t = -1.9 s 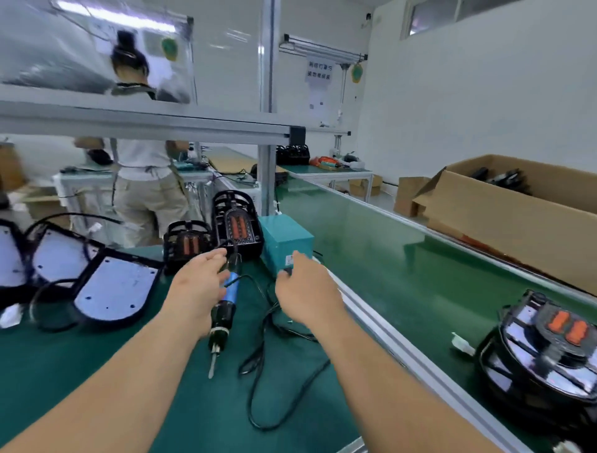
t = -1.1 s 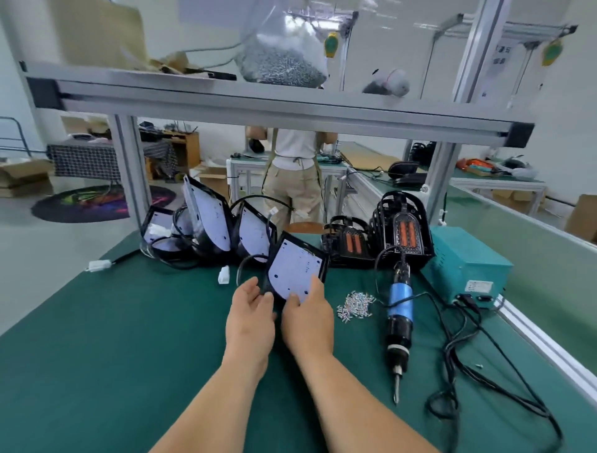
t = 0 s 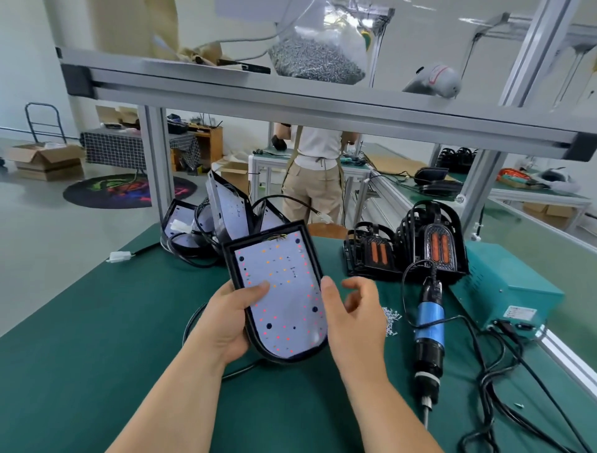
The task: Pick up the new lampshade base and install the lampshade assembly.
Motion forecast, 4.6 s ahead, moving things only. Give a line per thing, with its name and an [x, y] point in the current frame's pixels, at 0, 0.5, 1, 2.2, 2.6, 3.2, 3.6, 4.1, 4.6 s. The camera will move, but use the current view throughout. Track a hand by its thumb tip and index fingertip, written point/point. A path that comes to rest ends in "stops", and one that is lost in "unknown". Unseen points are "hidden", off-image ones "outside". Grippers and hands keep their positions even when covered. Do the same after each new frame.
black lampshade base with white LED board: [279, 293] [301, 297] [297, 305] [294, 306] [293, 304] [292, 304] [291, 304] [289, 315] [295, 311]
black cover frame with orange strips: [375, 249] [375, 249] [375, 249] [378, 237] [384, 229] [355, 257] [365, 237] [314, 278] [300, 290]
left hand: [267, 288]/[275, 278] [285, 281]/[297, 277] [278, 281]/[288, 285] [257, 264]/[291, 275] [257, 260]/[288, 273] [255, 260]/[287, 273] [252, 261]/[290, 272] [261, 262]/[301, 275] [279, 270]/[296, 275]
right hand: [321, 279]/[333, 287] [318, 284]/[313, 296] [348, 254]/[330, 282] [377, 252]/[368, 259] [389, 251]/[382, 257] [378, 280]/[374, 286] [392, 239]/[384, 249] [319, 221]/[318, 236] [305, 235]/[296, 240]

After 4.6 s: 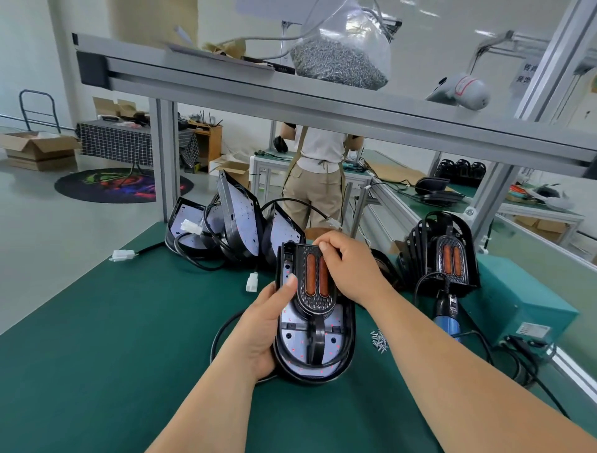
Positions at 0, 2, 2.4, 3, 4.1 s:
black lampshade base with white LED board: [313, 322] [328, 304] [325, 297] [321, 286] [342, 276]
black cover frame with orange strips: [314, 299] [334, 292] [334, 289] [335, 283] [354, 279]
left hand: [297, 278]/[310, 283] [257, 277]/[262, 284] unknown
right hand: [321, 242]/[311, 246] [342, 285]/[319, 287] unknown

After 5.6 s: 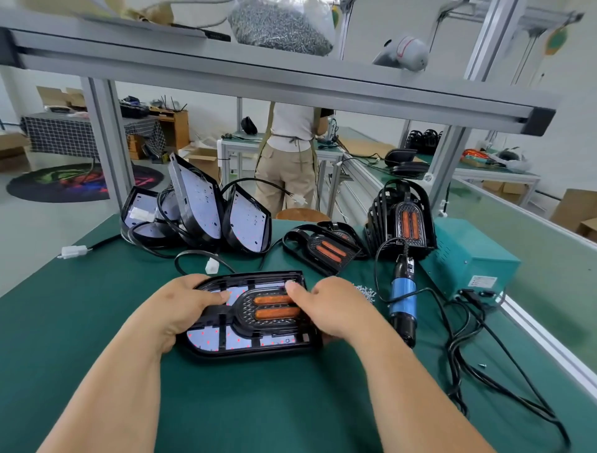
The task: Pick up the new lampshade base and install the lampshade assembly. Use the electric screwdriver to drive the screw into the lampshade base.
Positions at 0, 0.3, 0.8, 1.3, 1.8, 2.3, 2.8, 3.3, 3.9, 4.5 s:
black lampshade base with white LED board: [250, 318] [274, 320] [272, 327] [275, 326] [294, 331] stops
black cover frame with orange strips: [261, 311] [285, 315] [284, 323] [293, 317] [325, 327] stops
blue and black electric screwdriver: [404, 304] [404, 304] [408, 307] [478, 258] [460, 267] [475, 260] [452, 242] [474, 273] [476, 281] [460, 279]
left hand: [228, 298]/[229, 292] [250, 300]/[248, 302] [246, 283]/[248, 289] [264, 292]/[264, 297] [251, 254]/[253, 264] [420, 304]/[398, 313] [392, 254]/[386, 229] [363, 284]/[401, 266] [441, 255]/[440, 272] [298, 231]/[311, 224]
right hand: [287, 278]/[317, 313] [391, 283]/[417, 319] [389, 308]/[405, 319] [496, 220]/[456, 237] [488, 244]/[449, 248] [524, 262]/[445, 255] [501, 236]/[434, 225] [508, 248]/[449, 247] [514, 266]/[458, 211] [478, 250]/[454, 247]

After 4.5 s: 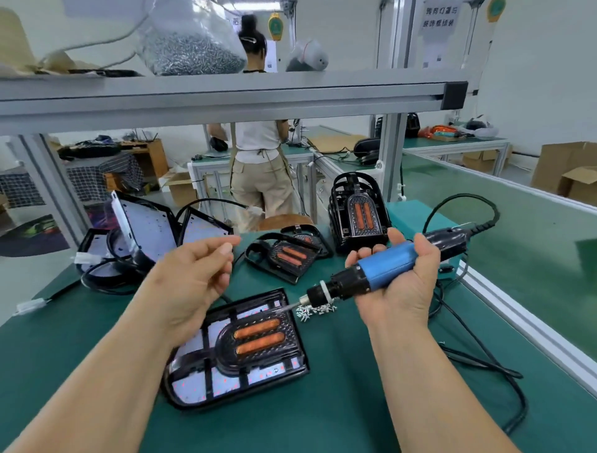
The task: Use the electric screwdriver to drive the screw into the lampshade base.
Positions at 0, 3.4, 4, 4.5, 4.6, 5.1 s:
black lampshade base with white LED board: [236, 352] [222, 327] [232, 311] [237, 310] stops
black cover frame with orange strips: [246, 343] [226, 313] [234, 298] [240, 296] stops
blue and black electric screwdriver: [385, 266] hidden hidden hidden hidden [300, 290]
left hand: [228, 248]/[240, 239] [219, 324]/[215, 316] [229, 312]/[223, 303] [235, 312]/[223, 299] [236, 312]/[223, 298] [238, 307]/[223, 298]

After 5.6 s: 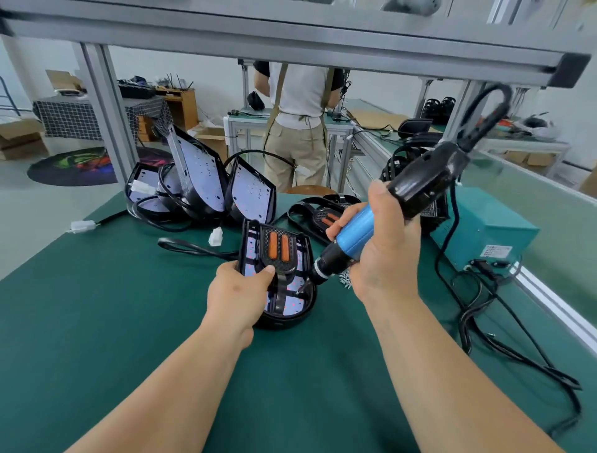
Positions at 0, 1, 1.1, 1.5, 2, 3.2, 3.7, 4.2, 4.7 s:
black lampshade base with white LED board: [278, 276] [276, 276] [275, 276] [275, 277] [274, 277] [311, 291] stops
black cover frame with orange strips: [279, 261] [277, 261] [277, 261] [277, 261] [276, 261] [305, 276] stops
blue and black electric screwdriver: [366, 227] [357, 224] [359, 223] [359, 223] [358, 224] [460, 277] [465, 279] [470, 279] [470, 275]
left hand: [273, 264]/[260, 265] [267, 266]/[239, 239] [267, 266]/[239, 239] [267, 266]/[238, 239] [267, 267]/[240, 240] [263, 256]/[250, 241] [344, 294]/[350, 290] [343, 285]/[356, 277] [312, 237]/[318, 234]
right hand: [366, 186]/[366, 196] [353, 179]/[367, 180] [357, 181]/[369, 181] [363, 180]/[373, 183] [361, 181]/[371, 183] [496, 244]/[470, 257] [504, 250]/[471, 261] [508, 254]/[477, 264] [511, 248]/[468, 257]

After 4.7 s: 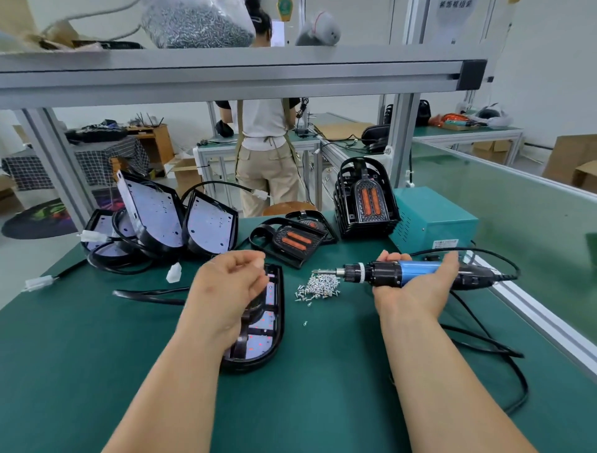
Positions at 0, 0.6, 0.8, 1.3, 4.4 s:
black lampshade base with white LED board: [257, 322] [257, 322] [257, 322] [257, 322] [237, 298]
black cover frame with orange strips: [261, 313] [261, 313] [261, 313] [261, 313] [252, 284]
blue and black electric screwdriver: [417, 274] [403, 262] [403, 262] [404, 259] hidden
small silver screw: hidden [293, 279] [292, 279] [293, 288] [230, 242]
left hand: [260, 261]/[263, 258] [284, 276]/[288, 260] [286, 277]/[288, 260] [283, 281]/[294, 268] [260, 293]/[255, 257]
right hand: [447, 242]/[414, 257] [435, 230]/[402, 247] [434, 229]/[400, 247] [434, 225]/[403, 242] [320, 146]/[322, 152]

